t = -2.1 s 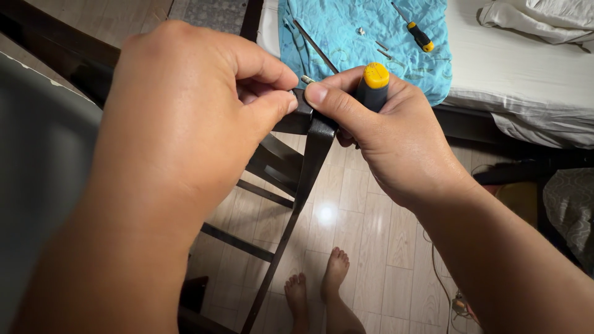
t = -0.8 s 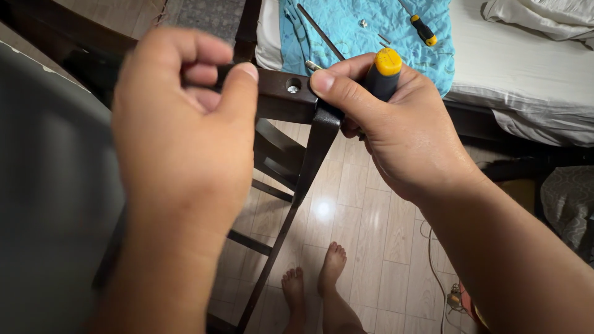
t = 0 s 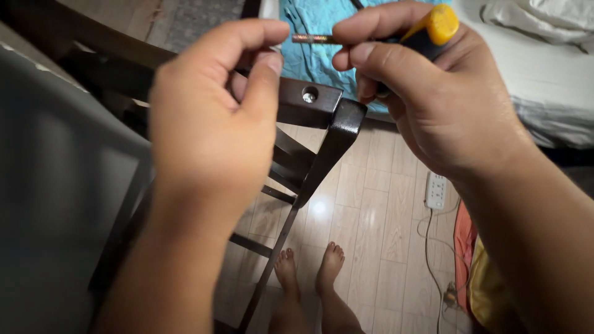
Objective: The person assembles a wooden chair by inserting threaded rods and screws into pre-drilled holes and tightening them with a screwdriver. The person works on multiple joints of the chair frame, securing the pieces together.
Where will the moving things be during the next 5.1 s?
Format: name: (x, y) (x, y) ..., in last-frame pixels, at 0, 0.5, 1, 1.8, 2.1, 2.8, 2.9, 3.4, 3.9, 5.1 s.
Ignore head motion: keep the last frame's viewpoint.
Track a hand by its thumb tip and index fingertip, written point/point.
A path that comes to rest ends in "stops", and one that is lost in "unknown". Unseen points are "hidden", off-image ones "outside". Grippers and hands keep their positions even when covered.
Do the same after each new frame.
black and yellow screwdriver: (420, 45) (428, 49) (417, 45) (404, 15) (427, 24) (408, 46) (414, 41) (419, 36) (423, 31) (463, 35)
long brass threaded bolt: (325, 39) hidden hidden (293, 17) hidden hidden hidden hidden hidden (360, 30)
small silver barrel nut: (309, 96) (309, 96) (328, 89) (330, 94) (326, 90) (327, 92) stops
curved dark wooden chair top rail: (135, 63) (164, 54) (166, 61) (159, 64) (162, 62) (163, 63) (166, 63) (171, 62) (170, 63) (166, 60)
left hand: (280, 52)/(287, 21) (338, 104)/(317, 33) (337, 110)/(318, 41) (337, 113)/(317, 40) (340, 114)/(319, 43) (341, 113)/(321, 48) (340, 114)/(321, 48) (338, 114)/(321, 45) (339, 116)/(321, 48) (338, 115)/(316, 60)
right hand: (369, 54)/(356, 37) (427, 19)/(413, 53) outside/(372, 43) (329, 15)/(346, 58) (365, 3)/(363, 43) (329, 60)/(341, 70) (334, 57)/(348, 63) (389, 16)/(379, 30) (342, 34)/(357, 56) (416, 15)/(400, 24)

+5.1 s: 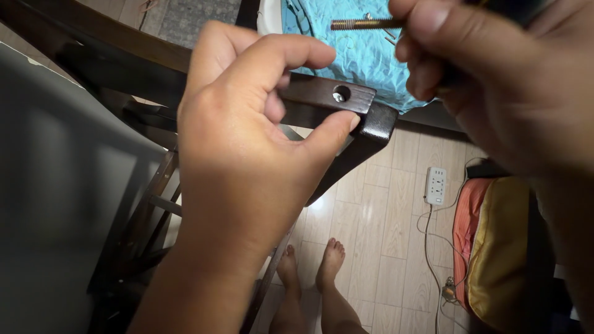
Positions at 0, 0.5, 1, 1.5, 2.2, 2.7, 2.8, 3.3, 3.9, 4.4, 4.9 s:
black and yellow screwdriver: (487, 28) (499, 49) (553, 48) (498, 76) (412, 104) (405, 106) (406, 105) (402, 111) (401, 104) (403, 107) (425, 99)
long brass threaded bolt: (371, 24) (393, 31) (445, 17) (408, 65) (351, 97) (345, 101) (343, 98) (342, 100) (342, 93) (352, 93) (354, 89)
curved dark wooden chair top rail: (160, 63) (149, 49) (171, 34) (158, 12) (154, 7) (161, 8) outside outside outside outside outside
left hand: (348, 118)/(326, 58) (326, 71)/(306, 68) (339, 92)/(323, 70) (308, 89)/(298, 95) (276, 70)/(271, 99) (275, 79)/(279, 127) (276, 89)/(275, 129) (271, 96)/(277, 119) (272, 91)/(285, 99) (273, 91)/(287, 99) (274, 82)/(286, 102)
right hand: (435, 7)/(415, 16) (436, 36)/(421, 22) (492, 29)/(482, 18) (435, 83)/(428, 47) (377, 103)/(370, 103) (358, 114)/(359, 102) (360, 106)/(362, 103) (359, 112)/(352, 99) (359, 98)/(356, 103) (369, 108)/(375, 99) (381, 97)/(374, 91)

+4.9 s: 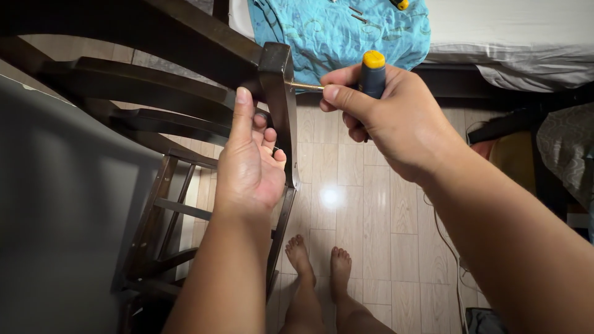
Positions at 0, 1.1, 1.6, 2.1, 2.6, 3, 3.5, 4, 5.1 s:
black and yellow screwdriver: (372, 85) (343, 78) (346, 93) (356, 92) (352, 96) (362, 100) (365, 95) (351, 96) (351, 95)
long brass threaded bolt: (307, 86) (294, 84) (303, 93) (302, 91) (305, 90) (310, 89) stops
left hand: (239, 92)/(257, 108) (214, 68)/(273, 85) (249, 48)/(277, 84) (246, 50)/(269, 80) (248, 48)/(275, 78) (253, 45)/(281, 70) (257, 43)/(282, 75) (260, 43)/(289, 71) (258, 43)/(287, 71)
right hand: (331, 90)/(327, 85) (305, 86)/(307, 90) (311, 82)/(314, 97) (315, 97)/(316, 92) (313, 94)/(314, 91) (326, 92)/(325, 86) (336, 77)/(329, 88) (331, 74)/(321, 101) (327, 76)/(318, 100)

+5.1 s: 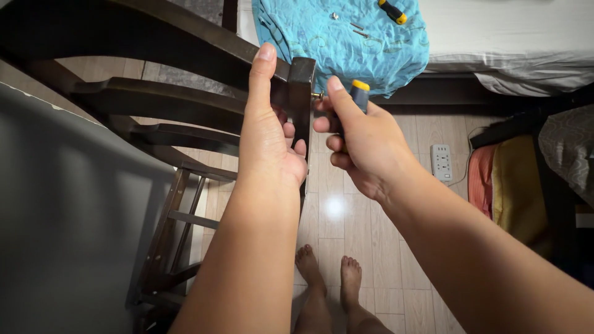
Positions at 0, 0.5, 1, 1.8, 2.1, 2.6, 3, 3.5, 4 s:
black and yellow screwdriver: (356, 102) (351, 89) (363, 91) (346, 90) (361, 91) (358, 94) (352, 84) (364, 90) (353, 89)
long brass threaded bolt: (316, 95) (317, 89) (314, 89) (311, 90) (311, 87) (311, 91) (319, 82) (318, 88) (312, 86)
curved dark wooden chair top rail: (153, 33) (151, 26) (148, 22) (145, 25) (145, 22) (144, 28) (153, 11) (147, 19) (144, 22)
left hand: (265, 52)/(292, 79) (262, 50)/(292, 80) (258, 52)/(285, 85) (258, 52)/(286, 86) (255, 47)/(282, 79) (258, 48)/(285, 84) (270, 41)/(299, 72) (267, 47)/(290, 78) (262, 51)/(288, 86)
right hand: (333, 83)/(323, 107) (325, 72)/(321, 100) (323, 90)/(323, 92) (322, 72)/(318, 100) (323, 91)/(324, 84) (329, 81)/(323, 94) (324, 64)/(323, 94) (325, 86)/(326, 86) (316, 90)/(317, 92)

